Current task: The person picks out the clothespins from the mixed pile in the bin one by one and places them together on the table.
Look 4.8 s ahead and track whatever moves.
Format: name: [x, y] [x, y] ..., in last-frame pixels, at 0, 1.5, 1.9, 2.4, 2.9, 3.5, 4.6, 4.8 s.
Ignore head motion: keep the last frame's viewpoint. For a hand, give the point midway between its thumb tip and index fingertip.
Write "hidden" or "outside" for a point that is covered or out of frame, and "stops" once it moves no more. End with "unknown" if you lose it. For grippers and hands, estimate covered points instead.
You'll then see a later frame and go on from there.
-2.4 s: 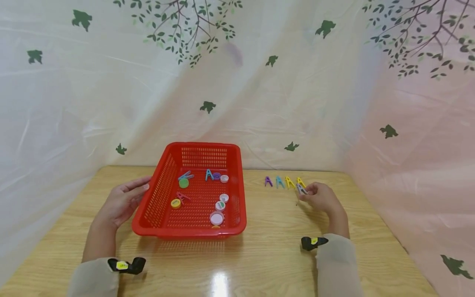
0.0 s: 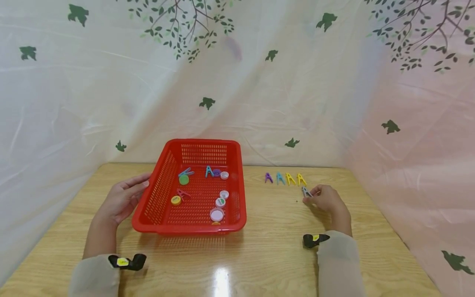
right hand: [308, 199] [292, 182] [280, 178] [261, 171] [240, 168] [216, 168] [184, 170] [178, 168]

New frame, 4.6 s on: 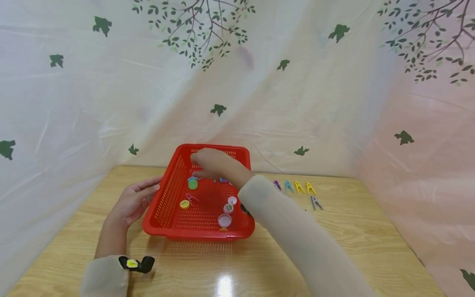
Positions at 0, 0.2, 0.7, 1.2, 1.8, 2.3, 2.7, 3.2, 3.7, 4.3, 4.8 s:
right hand: [194, 174] [189, 171] [187, 172] [189, 183] [190, 193] [191, 199] [190, 201] [192, 201] [193, 202] [194, 200] [192, 198]

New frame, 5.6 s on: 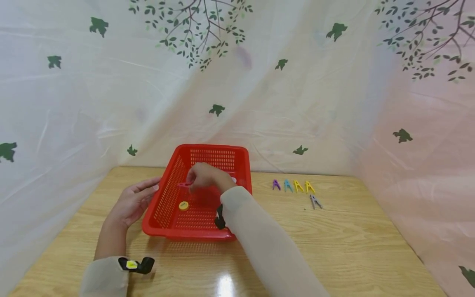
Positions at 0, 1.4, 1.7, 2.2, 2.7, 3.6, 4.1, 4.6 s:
red clothespin: [184, 185] [196, 158] [203, 155] [219, 151] [237, 152] [268, 160] [286, 172] [296, 179]
right hand: [188, 188] [200, 162] [208, 159] [224, 154] [242, 155] [272, 164] [288, 176] [298, 184]

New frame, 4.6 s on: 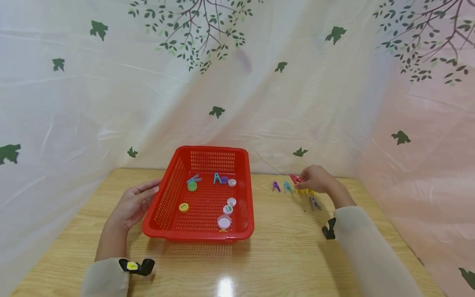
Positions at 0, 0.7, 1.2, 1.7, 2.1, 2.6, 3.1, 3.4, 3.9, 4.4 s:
red clothespin: [296, 180] [299, 192] [301, 198] [302, 200] stops
right hand: [298, 185] [302, 197] [304, 204] [303, 206] [302, 206] [303, 201] [298, 185] [290, 179] [275, 171] [251, 166]

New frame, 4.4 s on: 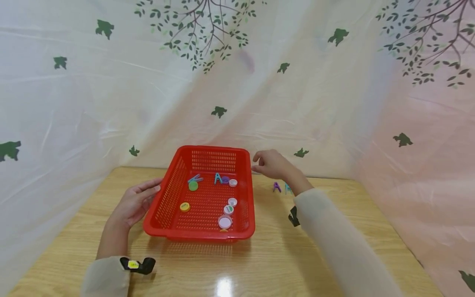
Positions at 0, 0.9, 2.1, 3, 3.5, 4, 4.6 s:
turquoise clothespin: [217, 178] [217, 178] [217, 177] [219, 182] [214, 185] [212, 190] [214, 194]
right hand: [253, 166] [219, 168] [215, 179] [216, 189] [214, 189] [213, 192] [214, 194]

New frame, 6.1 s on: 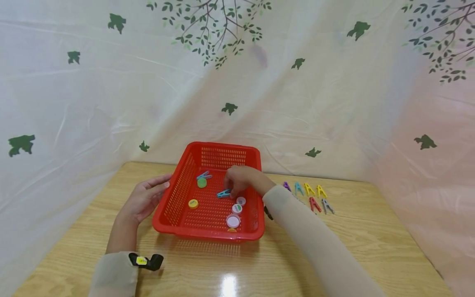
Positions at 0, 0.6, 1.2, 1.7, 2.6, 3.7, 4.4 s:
turquoise clothespin: [223, 194] [220, 188] [216, 179] [218, 172] [234, 166] [278, 166] [297, 181]
right hand: [228, 194] [224, 190] [222, 181] [223, 174] [239, 168] [282, 170] [300, 186]

